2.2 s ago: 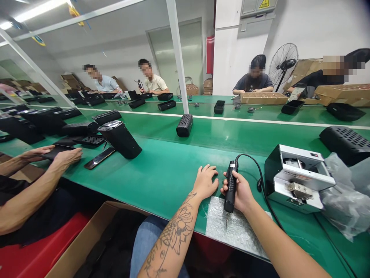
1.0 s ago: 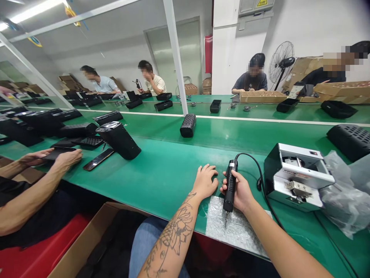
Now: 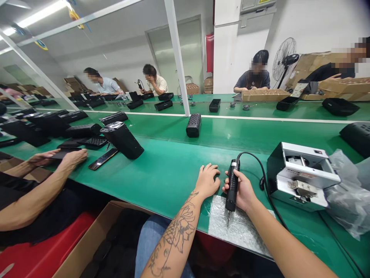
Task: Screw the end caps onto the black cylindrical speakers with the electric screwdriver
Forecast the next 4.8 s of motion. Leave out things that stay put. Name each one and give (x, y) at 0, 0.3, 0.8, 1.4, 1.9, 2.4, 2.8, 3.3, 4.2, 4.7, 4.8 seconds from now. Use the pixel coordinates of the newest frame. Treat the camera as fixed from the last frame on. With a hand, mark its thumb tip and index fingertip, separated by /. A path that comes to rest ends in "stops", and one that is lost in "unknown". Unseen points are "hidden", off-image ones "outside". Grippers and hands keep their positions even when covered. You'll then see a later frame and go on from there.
black electric screwdriver: (232, 188) (232, 188) (230, 188) (230, 190) (249, 188) outside (360, 174) outside outside outside outside
black cylindrical speaker with slotted grille: (194, 125) (194, 125) (194, 125) (202, 120) (202, 153) hidden hidden hidden hidden hidden hidden
left hand: (217, 179)/(221, 175) (215, 180)/(221, 175) (213, 175)/(216, 170) (207, 129)/(191, 127) (200, 169)/(186, 155) (214, 245)/(214, 202) (219, 239)/(219, 196) (222, 240)/(217, 198) (223, 242)/(217, 198) stops
right hand: (233, 171)/(228, 173) (233, 171)/(228, 173) (232, 170)/(227, 173) (232, 170)/(227, 172) (257, 170)/(241, 172) outside (365, 168)/(347, 166) unknown

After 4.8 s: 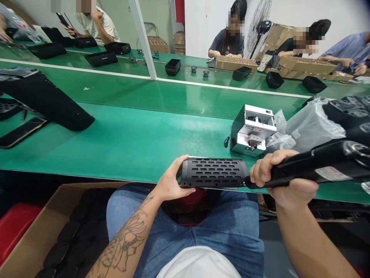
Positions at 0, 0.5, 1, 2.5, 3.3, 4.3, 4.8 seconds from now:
black electric screwdriver: (309, 166) (307, 170) (312, 127) (300, 141) (256, 161) (252, 163) (289, 123)
right hand: (317, 187)/(277, 165) (305, 192)/(273, 169) (340, 121)/(308, 118) (367, 125)/(313, 120) (268, 171)/(240, 155) (277, 173)/(241, 155) (291, 113)/(280, 117)

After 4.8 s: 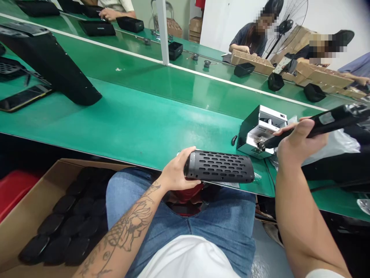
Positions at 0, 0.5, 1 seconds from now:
black electric screwdriver: (309, 129) (286, 135) (232, 149)
black cylindrical speaker with slotted grille: (220, 167) (219, 168) (203, 166)

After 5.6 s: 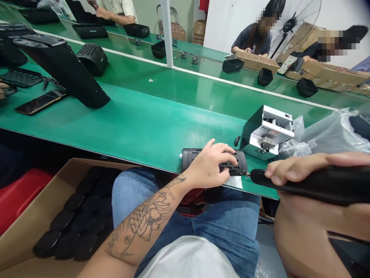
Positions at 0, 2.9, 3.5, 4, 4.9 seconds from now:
black electric screwdriver: (321, 184) (313, 190) (281, 161) (273, 163) (262, 167)
left hand: (226, 170)/(237, 168) (215, 146)/(214, 144) stops
right hand: outside/(336, 162) outside/(312, 166) (271, 177)/(251, 156) (259, 180)/(244, 161) unknown

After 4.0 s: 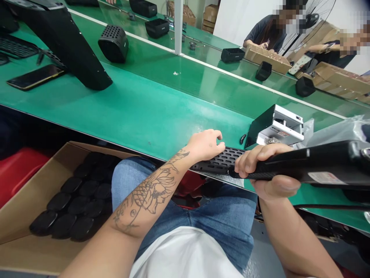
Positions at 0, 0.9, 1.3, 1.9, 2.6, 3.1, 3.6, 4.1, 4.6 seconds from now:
black electric screwdriver: (301, 164) (300, 169) (300, 173) (250, 148) (243, 149) (228, 148) (222, 148) (219, 148) (221, 144)
black cylindrical speaker with slotted grille: (221, 162) (226, 162) (216, 164) (206, 165) (204, 166) (228, 163) (216, 137) (218, 76) (229, 77)
left hand: (223, 143)/(221, 141) (224, 144)/(223, 142) (222, 146)/(224, 142) (225, 147)/(222, 144) (222, 145)/(222, 143) (204, 177)/(209, 138) (185, 159)/(185, 128) (206, 99)/(193, 79) (227, 96)/(213, 83)

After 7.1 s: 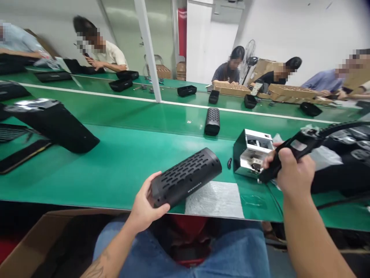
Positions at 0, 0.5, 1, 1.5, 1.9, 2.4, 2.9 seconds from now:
black electric screwdriver: (289, 153) (290, 152) (360, 203) (325, 205) (322, 201) (321, 205) (314, 205)
black cylindrical speaker with slotted grille: (186, 178) (221, 203) (219, 200) stops
left hand: (169, 201)/(161, 172) (192, 220)/(195, 183) (198, 218)/(194, 181) (199, 218)/(194, 182) stops
right hand: (282, 149)/(275, 147) (291, 143)/(281, 145) outside/(323, 187) (331, 223)/(293, 192) (325, 216)/(290, 190) (317, 224)/(285, 198) (322, 227)/(284, 200)

